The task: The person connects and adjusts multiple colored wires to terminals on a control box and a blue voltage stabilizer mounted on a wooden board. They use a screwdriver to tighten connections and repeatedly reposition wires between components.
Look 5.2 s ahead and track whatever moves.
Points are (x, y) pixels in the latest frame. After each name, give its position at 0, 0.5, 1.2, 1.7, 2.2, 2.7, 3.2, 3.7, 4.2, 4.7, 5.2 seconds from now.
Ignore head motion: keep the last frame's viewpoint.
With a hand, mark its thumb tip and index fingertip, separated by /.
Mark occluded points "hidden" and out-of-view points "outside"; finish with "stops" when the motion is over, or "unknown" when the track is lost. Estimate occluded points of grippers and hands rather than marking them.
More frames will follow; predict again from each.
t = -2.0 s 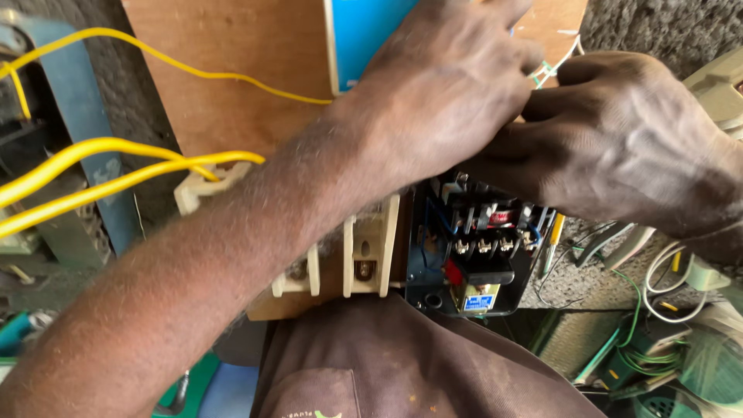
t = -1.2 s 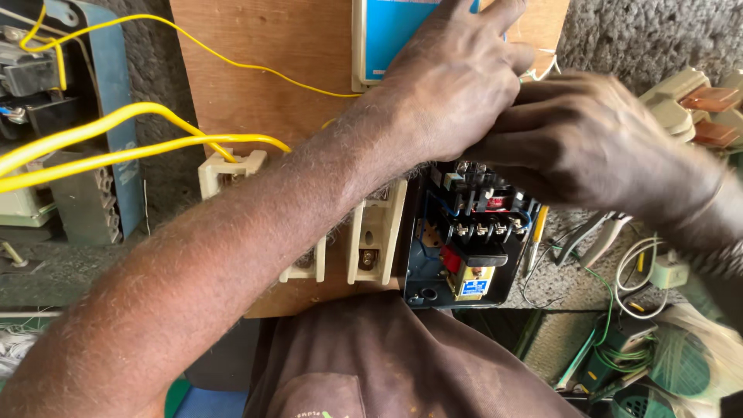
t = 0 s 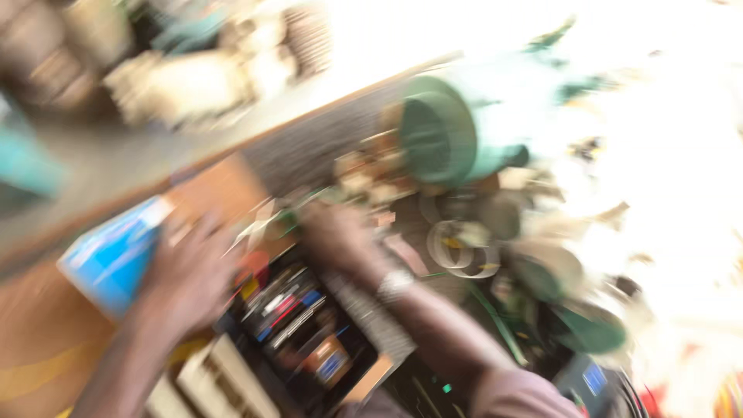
yellow screwdriver with green handle: (369, 259) (391, 229) (438, 260) (455, 267) (403, 277) (407, 241) (409, 261) (407, 267) (407, 251) (403, 272) (411, 299)
short thick yellow wire: (175, 341) (190, 343) hidden hidden hidden hidden hidden hidden hidden (172, 331) (172, 331)
left hand: (229, 293)/(243, 246) (228, 278)/(236, 267) (258, 255)/(248, 269) (258, 261)/(249, 260) (261, 257)/(249, 254) (265, 259)/(262, 247) (265, 258)/(259, 253) (269, 255)/(261, 251) (265, 257)/(257, 253) (271, 243)/(260, 243) (281, 274)/(276, 280)
right hand: (315, 229)/(311, 203) (402, 217)/(460, 177) (475, 263)/(479, 247) (465, 270)/(476, 248) (453, 283)/(417, 247) (438, 264)/(405, 233) (426, 270)/(398, 243) (424, 269)/(399, 250) (416, 263)/(395, 248) (408, 258)/(388, 251) (408, 260)/(389, 261)

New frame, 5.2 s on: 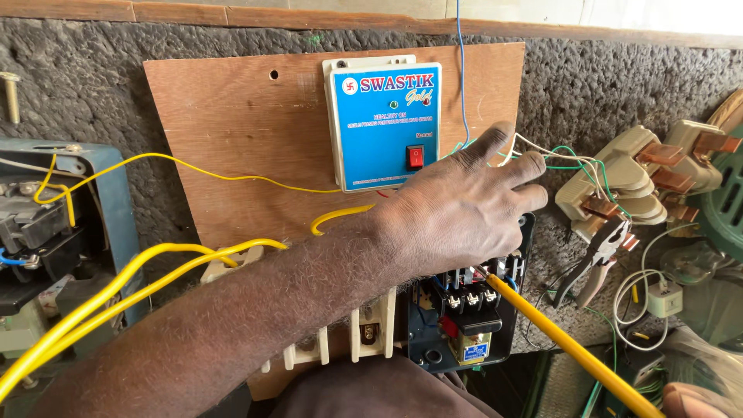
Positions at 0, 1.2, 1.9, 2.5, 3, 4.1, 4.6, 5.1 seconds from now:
yellow screwdriver with green handle: (604, 374) (558, 338) (537, 323) (515, 308) (548, 329) (564, 304) (565, 327) (525, 305)
left hand: (480, 240)/(470, 240) (481, 208)/(495, 202) (415, 210)/(429, 197) (451, 206)/(416, 222) (469, 215)/(462, 217) (466, 220)/(425, 226) (468, 228)/(429, 230) (454, 209)/(434, 215)
right hand: outside/(713, 397) outside unknown

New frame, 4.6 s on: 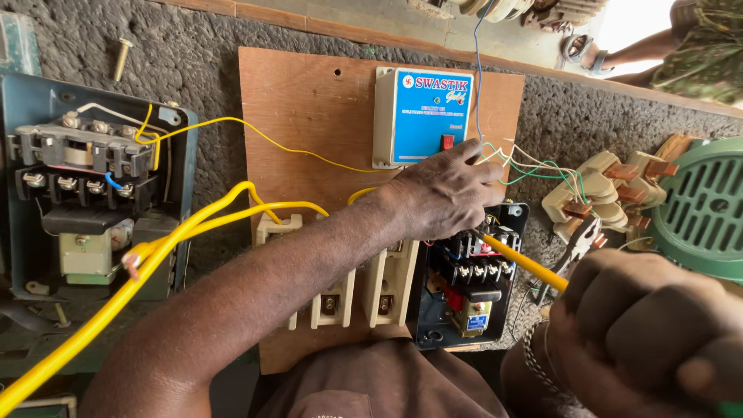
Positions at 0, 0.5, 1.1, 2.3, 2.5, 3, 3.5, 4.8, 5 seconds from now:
yellow screwdriver with green handle: (551, 279) (527, 249) (535, 262) (511, 268) stops
thin red wire: (428, 243) hidden hidden hidden hidden hidden (439, 218) hidden hidden
left hand: (470, 218)/(437, 218) (461, 199)/(443, 205) (454, 199)/(441, 208) (420, 176)/(440, 179) (427, 182)/(438, 186) (470, 200)/(465, 206) (428, 169)/(436, 173) (447, 184)/(459, 184) (428, 167)/(438, 163)
right hand: (653, 387)/(685, 373) outside/(689, 372) outside/(671, 355) (513, 217)/(551, 192) (547, 225)/(555, 207) (539, 214)/(541, 201) (472, 215)/(471, 189) (501, 193)/(491, 181) (491, 188)/(478, 175)

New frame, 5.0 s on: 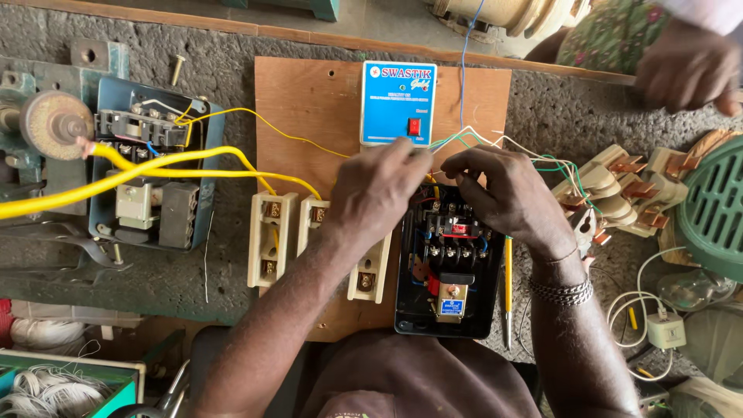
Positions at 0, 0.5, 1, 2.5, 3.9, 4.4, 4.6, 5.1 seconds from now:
thin yellow wire: (269, 124) (269, 124) (269, 124) (269, 124) (269, 124) (269, 124) (254, 108) (254, 104)
thin red wire: hidden (376, 152) (373, 157) (340, 129) (339, 142) stops
left hand: (406, 160)/(415, 156) (351, 141)/(343, 146) (352, 162)/(345, 165) (311, 148)/(312, 118) (362, 180)/(370, 153) (359, 145)/(351, 130) (366, 143)/(350, 141) (360, 142)/(353, 140)
right hand: (459, 176)/(447, 165) (441, 174)/(437, 161) (437, 194)/(449, 175) (495, 176)/(486, 161) (460, 229)/(446, 193) (467, 217)/(447, 195) (469, 208)/(448, 195) (467, 204)/(449, 195)

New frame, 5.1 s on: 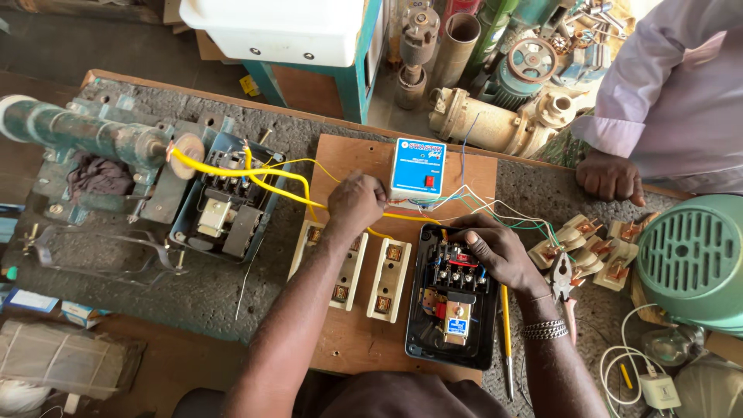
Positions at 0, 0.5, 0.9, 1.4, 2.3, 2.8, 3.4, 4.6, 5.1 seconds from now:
thin yellow wire: (316, 163) (362, 182) (355, 175) (365, 232) (384, 255) (379, 280) (353, 271) (388, 265) (396, 301)
left hand: (384, 204)/(379, 201) (352, 182)/(348, 181) (334, 170)/(326, 158) (352, 248)/(356, 232) (427, 336)/(425, 321) (423, 339)/(414, 335) (403, 330)/(399, 336) (374, 346)/(367, 340) (422, 360)/(419, 353)
right hand: (468, 238)/(453, 240) (466, 237)/(455, 240) (467, 237)/(456, 239) (464, 233)/(453, 234) (456, 333)/(453, 321) (464, 324)/(465, 323) (444, 326)/(451, 329) (437, 379)/(432, 360) (466, 349)/(470, 346)

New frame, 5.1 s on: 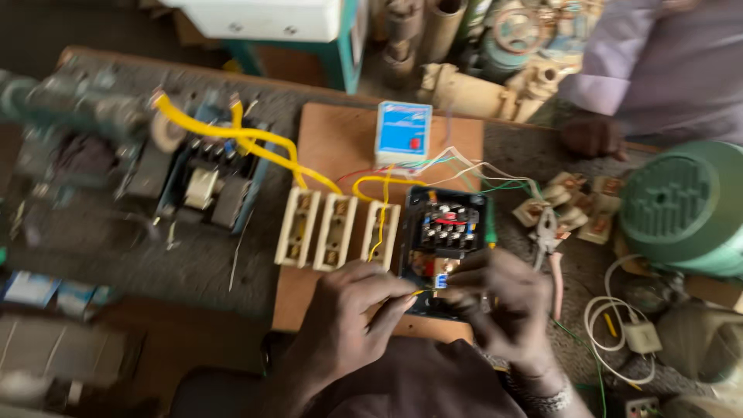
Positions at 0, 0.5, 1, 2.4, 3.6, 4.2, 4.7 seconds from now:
thin yellow wire: (380, 238) (371, 231) (368, 233) (381, 239) (465, 169) (401, 88) (364, 102)
left hand: (408, 299)/(405, 293) (410, 295)/(405, 290) (408, 297)/(404, 292) (423, 307)/(418, 302) (442, 223)/(453, 201) (378, 135)/(363, 99) (311, 195)/(311, 186)
right hand: (450, 286)/(454, 283) (430, 292)/(433, 277) (432, 287)/(433, 278) (443, 293)/(437, 292) (511, 200)/(507, 194) (484, 136)/(507, 104) (486, 191)/(486, 175)

